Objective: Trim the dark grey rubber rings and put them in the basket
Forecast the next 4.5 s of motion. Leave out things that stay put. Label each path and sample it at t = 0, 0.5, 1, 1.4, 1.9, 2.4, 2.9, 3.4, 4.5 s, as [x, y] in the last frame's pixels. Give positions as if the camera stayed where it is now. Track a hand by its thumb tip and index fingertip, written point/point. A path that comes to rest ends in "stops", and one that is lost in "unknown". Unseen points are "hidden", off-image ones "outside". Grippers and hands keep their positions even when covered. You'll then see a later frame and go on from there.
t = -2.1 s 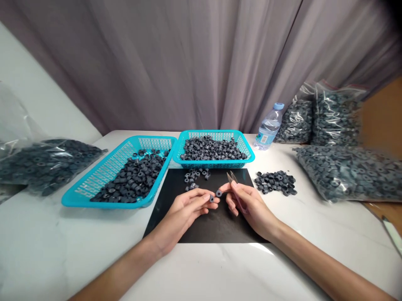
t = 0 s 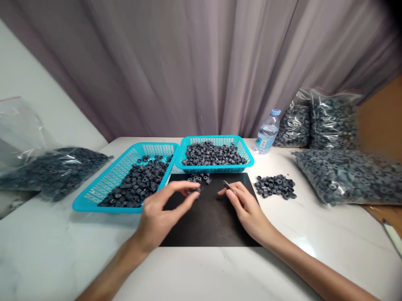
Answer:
small metal snips with pink handles: [228, 186] [225, 184] [221, 182] [218, 180] [221, 182] [217, 182] [217, 183] [221, 189] [224, 188]
left hand: [196, 195]/[195, 186] [176, 173]/[180, 171] [193, 190]/[197, 189] [210, 197]/[204, 185] [204, 197]/[205, 194] [202, 198]/[206, 193] [202, 198]/[207, 195] [208, 200]/[210, 197] [207, 200]/[209, 194]
right hand: [228, 191]/[218, 194] [214, 193]/[203, 185] [213, 187]/[203, 183] [218, 183]/[205, 190] [219, 184]/[206, 190] [216, 185]/[204, 190] [216, 185]/[205, 189] [212, 191]/[207, 192] [215, 187]/[212, 198]

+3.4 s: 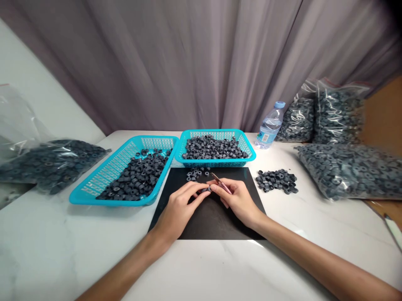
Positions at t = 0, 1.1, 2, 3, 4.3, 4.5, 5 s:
dark grey rubber ring: [209, 189] [208, 191] [194, 187] hidden hidden hidden hidden
left hand: [208, 194]/[211, 191] [207, 194]/[209, 188] [191, 187]/[201, 186] [178, 177]/[180, 171] [207, 199]/[206, 196] [207, 199]/[207, 196] [208, 200]/[213, 194]
right hand: [212, 185]/[207, 187] [215, 181]/[212, 192] [207, 201]/[208, 198] [210, 193]/[208, 192] [213, 194]/[212, 185] stops

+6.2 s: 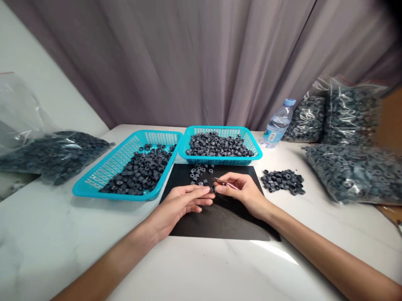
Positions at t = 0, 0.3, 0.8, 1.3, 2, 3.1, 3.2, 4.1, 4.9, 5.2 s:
small metal snips with pink handles: [226, 183] [225, 186] [224, 188] [222, 190] [223, 188] [225, 169] [229, 166] [230, 171] [233, 172] [233, 173]
left hand: [211, 187]/[213, 192] [206, 183]/[211, 190] [209, 185]/[213, 192] [207, 186]/[212, 190] [206, 185]/[212, 192] [186, 162]/[189, 163] [203, 173]/[206, 173] [211, 176]/[212, 179] [206, 181]/[211, 172] [208, 183]/[213, 175]
right hand: [217, 190]/[217, 186] [216, 191]/[216, 188] [215, 195]/[214, 192] [213, 195]/[213, 193] [214, 192]/[213, 193] [226, 170]/[222, 179] [230, 168]/[225, 174] [225, 170]/[226, 182] [223, 173]/[220, 176] [221, 178]/[220, 174]

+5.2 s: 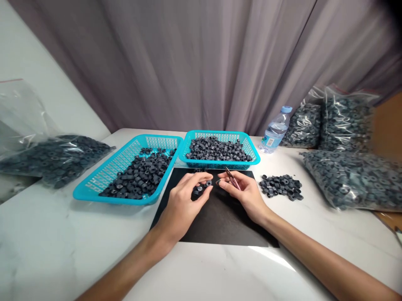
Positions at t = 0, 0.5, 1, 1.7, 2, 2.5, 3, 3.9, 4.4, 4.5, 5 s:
small metal snips with pink handles: [232, 178] [231, 182] [229, 186] [231, 183] [231, 185] [230, 186] [228, 189] [225, 191] [250, 210] [253, 212] [259, 204]
dark grey rubber ring: [209, 183] [213, 189] [215, 186] [217, 186] [217, 187] [215, 180] [213, 181] hidden hidden hidden hidden
dark grey rubber ring: hidden hidden hidden hidden hidden [213, 196] [211, 201] [213, 195] [234, 205] [235, 205] [237, 205]
left hand: [208, 188]/[213, 180] [213, 192]/[216, 190] [216, 187]/[220, 184] [216, 185]/[218, 185] [220, 191]/[218, 189] [214, 182]/[220, 179] [212, 177]/[221, 183] [166, 156]/[166, 152] [231, 206]/[235, 202] [234, 207]/[236, 204] [235, 208]/[236, 204]
right hand: [220, 183]/[219, 179] [221, 185]/[220, 183] [217, 192]/[218, 186] [222, 186]/[221, 184] [221, 188]/[220, 185] [217, 185]/[220, 192] [212, 203]/[216, 190] [213, 197]/[216, 196] [236, 211]/[238, 211] [238, 214]/[240, 213] [243, 207]/[242, 205]

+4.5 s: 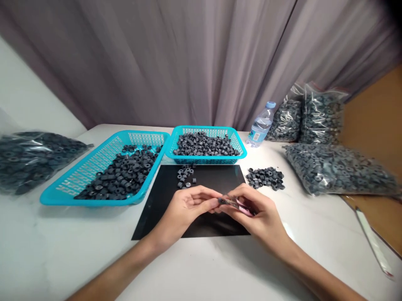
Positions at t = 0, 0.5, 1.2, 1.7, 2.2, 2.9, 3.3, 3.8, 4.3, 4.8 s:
small metal snips with pink handles: [239, 206] [244, 198] [244, 196] [236, 203] [232, 201] [231, 203] [231, 203] [231, 202] [235, 198] [233, 190]
dark grey rubber ring: [222, 201] [224, 200] [225, 203] [218, 197] [221, 198] [223, 201] [222, 201] [222, 200] [222, 199] [211, 199]
left hand: [221, 203]/[223, 199] [222, 203]/[223, 200] [225, 205]/[226, 204] [219, 201]/[218, 197] [221, 203]/[219, 200] [222, 205]/[222, 199] [222, 205]/[223, 200] [222, 204]/[222, 199] [220, 204]/[219, 201] [210, 203]/[215, 199]
right hand: [224, 209]/[226, 208] [230, 202]/[229, 200] [236, 201]/[229, 200] [239, 209]/[232, 186] [237, 207]/[229, 187] [237, 209]/[230, 190] [236, 208]/[230, 189] [240, 208]/[234, 189] [241, 203]/[234, 184] [237, 196]/[230, 179]

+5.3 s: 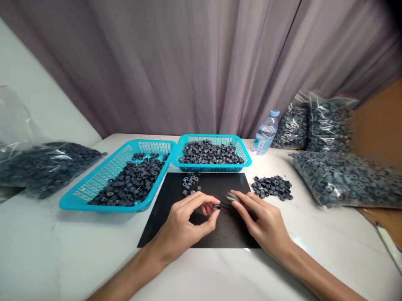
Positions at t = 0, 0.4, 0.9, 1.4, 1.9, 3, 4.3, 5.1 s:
small metal snips with pink handles: [234, 198] [234, 201] [234, 203] [231, 205] [231, 205] [241, 203] [252, 194] [253, 193]
dark grey rubber ring: [217, 207] [196, 184] hidden hidden hidden hidden hidden hidden
dark grey rubber ring: hidden hidden hidden hidden hidden [205, 190] [218, 193] [226, 202]
left hand: [216, 209]/[220, 205] [192, 187]/[198, 185] [184, 180]/[188, 177] [206, 184]/[202, 174] [201, 182]/[200, 188] [206, 192]/[213, 185] [219, 192]/[214, 196] [227, 201]/[227, 202]
right hand: [238, 204]/[232, 193] [235, 203]/[232, 200] [233, 204]/[230, 203] [230, 207]/[225, 205] [231, 206]/[226, 205] [234, 202]/[234, 204] [236, 197]/[237, 204] [237, 196]/[239, 203]

